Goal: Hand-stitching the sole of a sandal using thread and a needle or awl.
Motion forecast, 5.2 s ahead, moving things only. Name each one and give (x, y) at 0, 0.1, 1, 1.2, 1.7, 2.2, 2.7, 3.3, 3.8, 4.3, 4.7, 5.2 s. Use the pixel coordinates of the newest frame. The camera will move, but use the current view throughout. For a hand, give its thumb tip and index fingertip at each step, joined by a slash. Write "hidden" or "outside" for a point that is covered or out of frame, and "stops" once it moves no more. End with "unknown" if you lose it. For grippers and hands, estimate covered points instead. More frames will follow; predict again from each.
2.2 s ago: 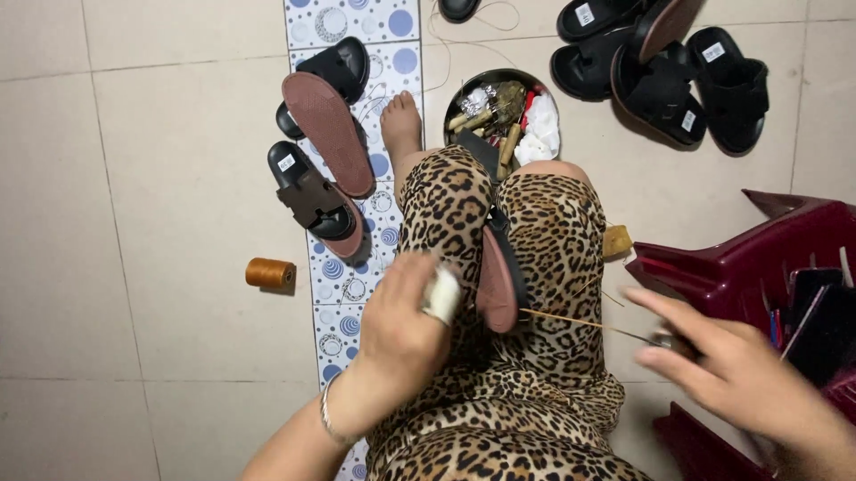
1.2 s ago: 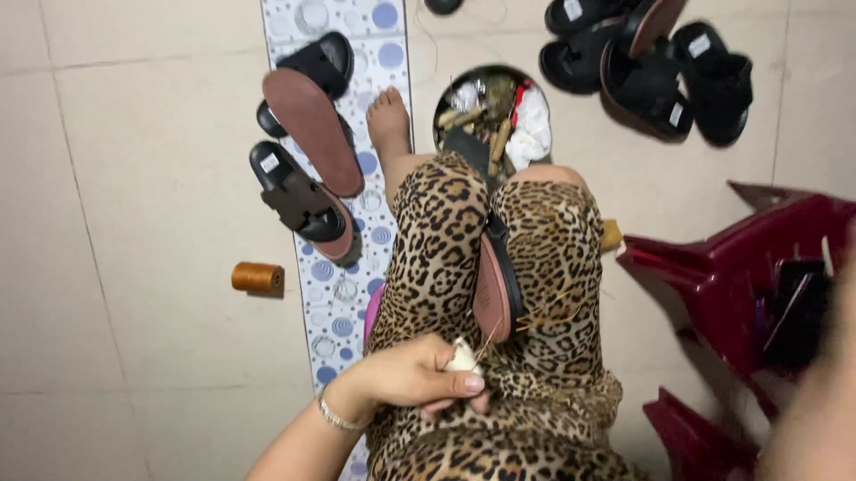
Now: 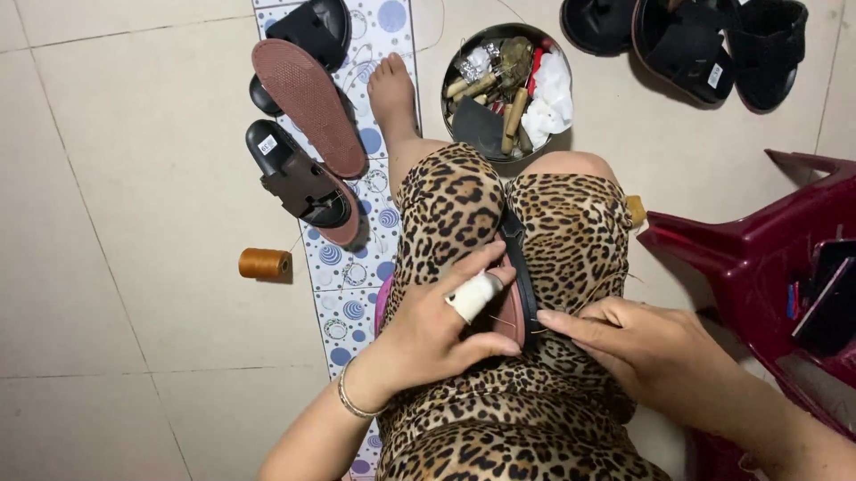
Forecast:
wooden-handled stitching awl: (588, 334) (589, 334) (738, 352) (641, 335) (648, 369) (602, 366) (573, 344) (574, 353) (644, 281) (549, 344) (631, 301) (589, 338)
orange stitching thread: (508, 322) (508, 322) (587, 320) (563, 334) (561, 342) (543, 332) (533, 327) (532, 331) (555, 292) (438, 305) (499, 340) (499, 339)
left hand: (518, 350)/(510, 266) (524, 353)/(511, 268) (485, 306)/(490, 272) (499, 320)/(486, 268) (500, 339)/(491, 298) (489, 342)/(443, 348) (489, 375)/(429, 384) (434, 175)/(437, 185) (318, 178)/(334, 190) (528, 350)/(482, 271) (482, 351)/(469, 275) (518, 371)/(509, 271)
right hand: (598, 342)/(551, 316) (598, 346)/(549, 318) (707, 357)/(673, 316) (620, 343)/(601, 334) (596, 373)/(594, 381) (565, 375)/(558, 354) (565, 338)/(546, 313) (554, 362)/(544, 345) (624, 247)/(616, 274) (518, 327)/(509, 292) (583, 299)/(590, 276) (589, 362)/(543, 329)

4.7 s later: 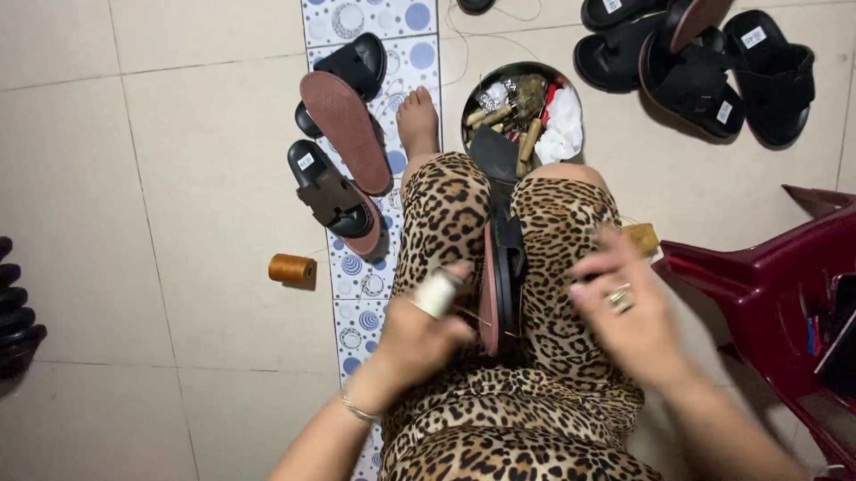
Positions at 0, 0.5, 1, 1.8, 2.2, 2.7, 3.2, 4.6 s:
wooden-handled stitching awl: (618, 299) (579, 337) (537, 325) (637, 338) (620, 366) (556, 347) (626, 315) (588, 326)
orange stitching thread: (488, 323) (486, 318) (484, 310) (551, 329) (541, 337) (524, 329) (538, 323) (471, 288)
left hand: (470, 327)/(465, 263) (501, 348)/(500, 259) (492, 336)/(477, 279) (447, 301)/(444, 267) (463, 313)/(466, 286) (477, 321)/(485, 297) (445, 310)/(462, 279) (467, 284)/(459, 227)
right hand: (573, 296)/(580, 275) (578, 361)/(535, 326) (530, 331)/(529, 313) (621, 356)/(605, 336) (589, 378)/(579, 345) (546, 344)/(537, 319) (600, 302)/(591, 270) (591, 344)/(547, 305)

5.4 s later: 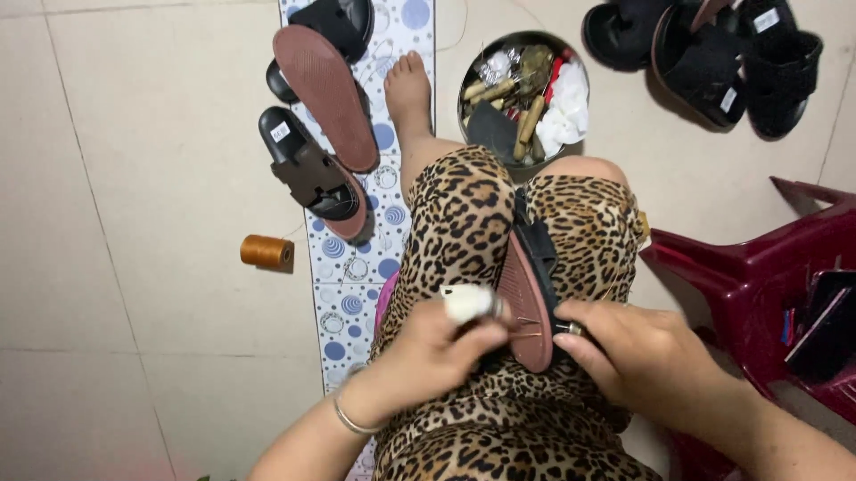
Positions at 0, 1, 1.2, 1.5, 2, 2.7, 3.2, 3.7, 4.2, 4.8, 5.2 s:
black sandal with reddish-brown sole: (530, 290) (530, 290) (530, 290) (530, 290) (530, 290) (530, 290) (520, 261) (523, 248) (528, 245) (537, 247) (537, 247)
wooden-handled stitching awl: (570, 327) (568, 347) (608, 337) (677, 321) (765, 276) (623, 300) (558, 351) (715, 293) (596, 328) (585, 315) (578, 323)
orange stitching thread: (524, 330) (495, 313) (568, 313) (575, 323) (574, 318) (555, 299) (522, 338) (537, 335) (529, 332) (534, 327) (535, 325)
left hand: (492, 347)/(511, 329) (445, 316)/(445, 279) (493, 334)/(485, 319) (508, 411)/(460, 406) (485, 366)/(510, 376) (357, 150)/(393, 160) (532, 360)/(495, 289) (271, 233)/(290, 239) (521, 350)/(514, 238) (498, 350)/(501, 342) (516, 323)/(523, 305)
right hand: (563, 342)/(562, 312) (564, 350)/(543, 319) (638, 273)/(618, 282) (635, 305)/(629, 294) (714, 258)/(711, 231) (622, 256)/(610, 301) (527, 334)/(525, 288) (688, 282)/(730, 215) (592, 347)/(547, 312) (572, 331)/(573, 288) (568, 339)/(571, 298)

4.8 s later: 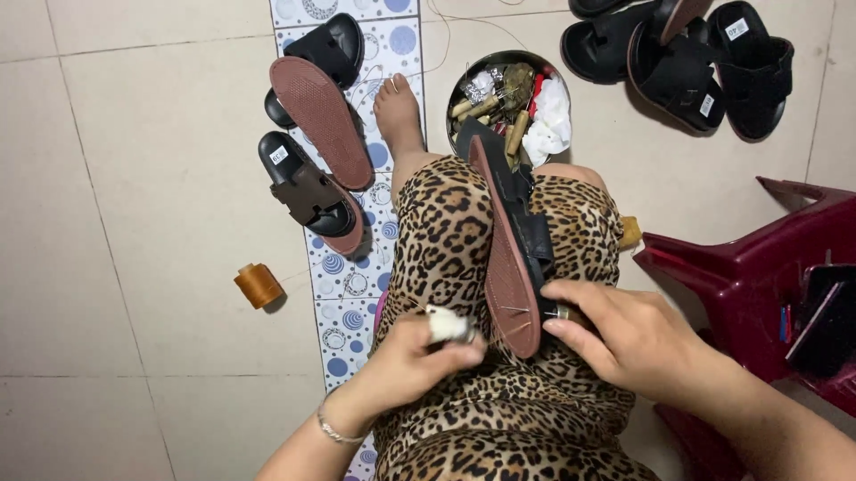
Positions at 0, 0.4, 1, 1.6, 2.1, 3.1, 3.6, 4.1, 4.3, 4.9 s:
wooden-handled stitching awl: (563, 313) (557, 321) (637, 352) (622, 377) (610, 331) (619, 343) (546, 371) (571, 366) (573, 346) (672, 262)
orange stitching thread: (514, 326) (511, 323) (548, 330) (541, 352) (529, 320) (541, 340) (496, 328) (526, 336) (441, 250) (522, 326)
left hand: (480, 350)/(484, 343) (494, 322)/(500, 304) (542, 356)/(496, 253) (530, 361)/(496, 287) (531, 352)/(517, 371) (528, 376)/(510, 356) (504, 370)/(503, 355) (490, 287)/(510, 286) (385, 184)/(403, 160) (301, 215)/(295, 206)
right hand: (552, 329)/(550, 288) (548, 337)/(548, 297) (605, 376)/(602, 396) (576, 378)/(560, 366) (573, 323)/(553, 320) (583, 349)/(563, 335) (533, 334)/(534, 340) (546, 365)/(529, 319) (558, 374)/(543, 377) (685, 225)/(704, 184)

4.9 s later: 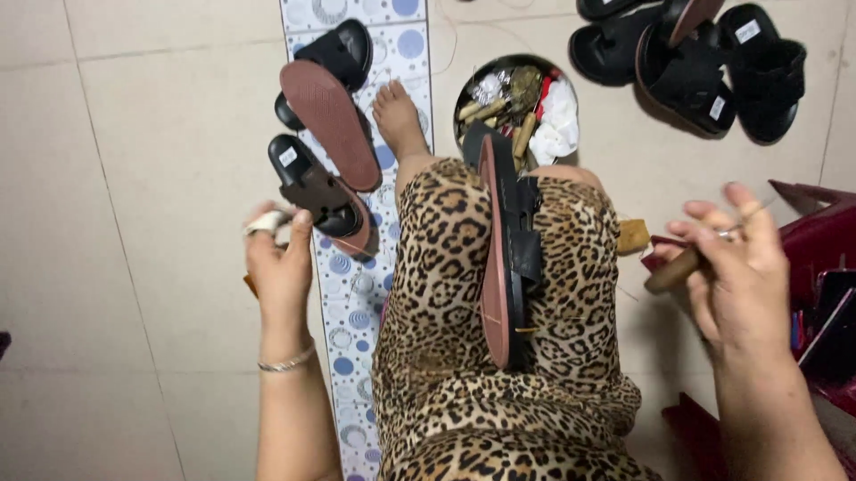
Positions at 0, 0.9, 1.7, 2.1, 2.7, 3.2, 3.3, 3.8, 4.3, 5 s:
black sandal with reddish-brown sole: (508, 254) (472, 249) (499, 255) (508, 241) (509, 253) stops
wooden-handled stitching awl: (678, 267) (536, 346) (581, 328) (584, 328) (564, 323) (558, 321) (559, 324) (555, 324) (615, 336) (588, 335)
orange stitching thread: (524, 329) (462, 335) (496, 329) (496, 329) (496, 322) (512, 331) (513, 334) (511, 326) (541, 325) (523, 325)
left hand: (308, 216)/(302, 207) (447, 334)/(417, 341) (480, 354)/(460, 266) (511, 352)/(498, 256) (472, 352)/(480, 341) (471, 390)/(486, 368) (454, 382)/(467, 360) (502, 334)/(506, 303) (535, 371)/(525, 377) (527, 365)/(517, 378)
right hand: (691, 229)/(711, 189) (534, 345)/(506, 313) (580, 352)/(531, 313) (588, 354)/(539, 322) (551, 337)/(553, 301) (548, 337)/(552, 303) (547, 338)/(551, 303) (551, 338)/(553, 308) (589, 344)/(579, 336) (560, 331)/(532, 320)

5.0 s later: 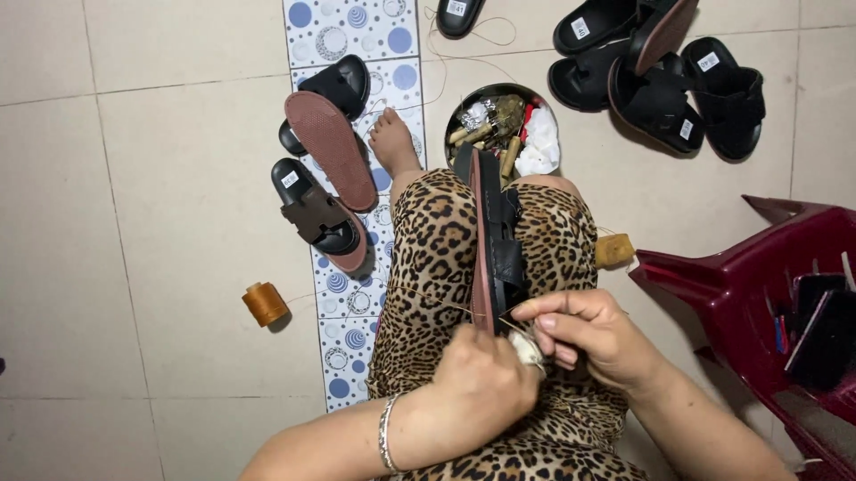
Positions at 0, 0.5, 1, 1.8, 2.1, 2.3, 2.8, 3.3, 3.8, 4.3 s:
black sandal with reddish-brown sole: (492, 250) (492, 250) (492, 250) (492, 250) (487, 245) (487, 241) (491, 248) (490, 250) (466, 251) (484, 257)
wooden-handled stitching awl: (567, 327) (707, 234) (573, 375) (571, 316) (559, 315) (513, 313) (522, 306) (572, 312) (522, 347) (527, 342)
orange stitching thread: (508, 322) (522, 320) (504, 335) (479, 311) (479, 311) (479, 311) (484, 312) (508, 319) (457, 331) (492, 333)
left hand: (513, 360)/(504, 374) (453, 326)/(453, 319) (415, 216)/(427, 200) (414, 277)/(403, 230) (489, 339)/(474, 244) (501, 339)/(474, 249) (471, 320)/(484, 305) (507, 348)/(465, 263) (457, 342)/(421, 260) (491, 358)/(451, 284)
right hand: (541, 324)/(516, 315) (660, 224)/(668, 221) (533, 364)/(524, 369) (566, 336)/(525, 295) (555, 339)/(513, 314) (527, 332)/(510, 314) (527, 321)/(526, 301) (544, 326)/(534, 326) (482, 353)/(472, 345) (525, 346)/(499, 322)

